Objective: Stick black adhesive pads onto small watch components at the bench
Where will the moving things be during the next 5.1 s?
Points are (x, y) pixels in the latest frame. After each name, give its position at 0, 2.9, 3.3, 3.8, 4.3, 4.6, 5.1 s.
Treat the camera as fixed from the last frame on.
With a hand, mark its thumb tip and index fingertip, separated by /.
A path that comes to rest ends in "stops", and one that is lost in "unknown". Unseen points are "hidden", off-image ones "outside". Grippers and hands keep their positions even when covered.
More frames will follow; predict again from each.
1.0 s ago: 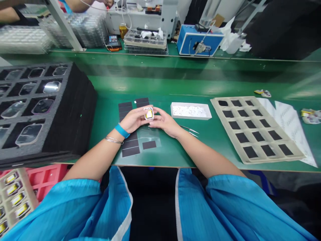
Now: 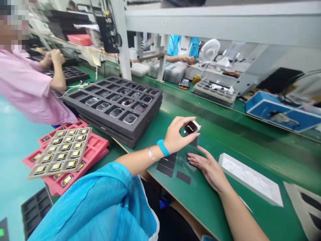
white watch module with yellow battery: hidden outside (280, 147) (203, 147) (204, 148) (201, 145) (202, 148)
left hand: (198, 134)/(196, 120) (205, 156)/(204, 145) (232, 148)/(228, 141) (207, 150)/(211, 147) (208, 150)/(212, 144) (209, 153)/(210, 141) (209, 162)/(211, 146)
right hand: (196, 155)/(196, 146) outside (294, 155)/(294, 141) (207, 149)/(204, 145) (217, 155)/(220, 148) (215, 154)/(214, 151) (212, 156)/(207, 155)

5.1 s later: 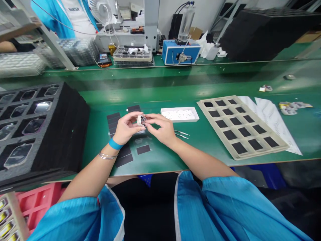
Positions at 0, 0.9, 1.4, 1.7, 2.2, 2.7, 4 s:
white watch module with yellow battery: (141, 120) (142, 120) (145, 122) (142, 119) (141, 122) (146, 127) (140, 142)
left hand: (146, 129)/(141, 115) (143, 124)/(141, 113) (147, 129)/(143, 116) (145, 125)/(141, 114) (140, 123)/(142, 114) (148, 127)/(149, 121) (145, 141)/(148, 138)
right hand: (146, 123)/(143, 124) (155, 114)/(155, 114) (149, 122)/(148, 124) (146, 122)/(147, 117) (154, 124)/(150, 121) (147, 121)/(144, 120) (152, 145)/(153, 147)

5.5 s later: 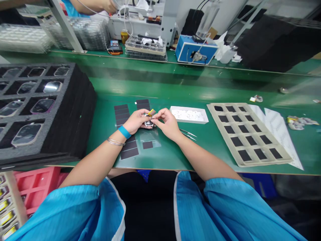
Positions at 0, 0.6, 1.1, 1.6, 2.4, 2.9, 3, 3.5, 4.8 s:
white watch module with yellow battery: (148, 121) (148, 122) (150, 124) (151, 122) (151, 117) (154, 119) (154, 119) (154, 115) hidden
left hand: (153, 118)/(152, 115) (153, 119)/(152, 116) (155, 121)/(154, 118) (156, 124)/(155, 118) (156, 120)/(155, 113) (161, 123)/(160, 118) (162, 123)/(160, 118) (159, 125)/(159, 118) unknown
right hand: (151, 120)/(158, 117) (151, 122)/(155, 120) (154, 117)/(154, 113) (153, 116)/(152, 117) (150, 123)/(151, 109) (149, 130)/(146, 111) (149, 129)/(146, 111) (150, 127)/(148, 111) unknown

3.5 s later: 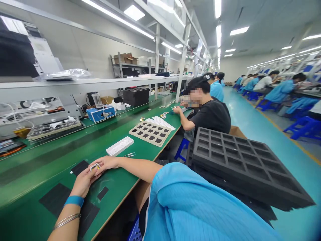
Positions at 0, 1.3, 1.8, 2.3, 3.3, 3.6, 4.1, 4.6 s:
white watch module with yellow battery: (142, 119) (142, 119) (142, 119) (142, 119) hidden hidden (135, 125) (104, 133)

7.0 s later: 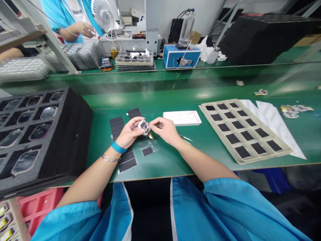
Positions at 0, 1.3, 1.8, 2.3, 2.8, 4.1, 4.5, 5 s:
white watch module with yellow battery: (145, 127) (143, 130) (148, 132) (143, 134) (142, 143) (141, 145) (142, 135) (142, 136)
left hand: (146, 131)/(144, 119) (142, 131)/(143, 121) (148, 134)/(149, 126) (146, 131)/(146, 128) (146, 143)/(150, 139) (145, 145)/(148, 142) (146, 132)/(144, 129) (148, 133)/(146, 130)
right hand: (149, 126)/(149, 127) (152, 128)/(150, 125) (150, 126)/(146, 123) (149, 131)/(147, 130) (151, 149)/(151, 149) (153, 150)/(155, 153) (146, 135)/(151, 134) (145, 136)/(147, 134)

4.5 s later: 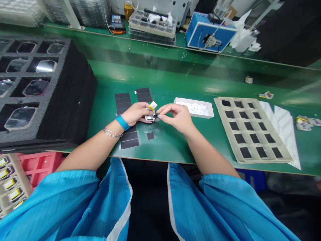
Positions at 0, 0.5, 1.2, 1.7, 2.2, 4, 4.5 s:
white watch module with yellow battery: (149, 116) (150, 117) (150, 117) (150, 117) (152, 115) (159, 120) hidden
left hand: (155, 114)/(153, 110) (156, 115)/(155, 112) (154, 115)/(155, 112) (154, 114)/(154, 111) (156, 115)/(155, 110) (159, 126)/(162, 122) (162, 125)/(165, 123)
right hand: (157, 116)/(161, 116) (154, 118)/(156, 116) (155, 118)/(157, 117) (154, 119)/(153, 119) (157, 107)/(157, 108) unknown

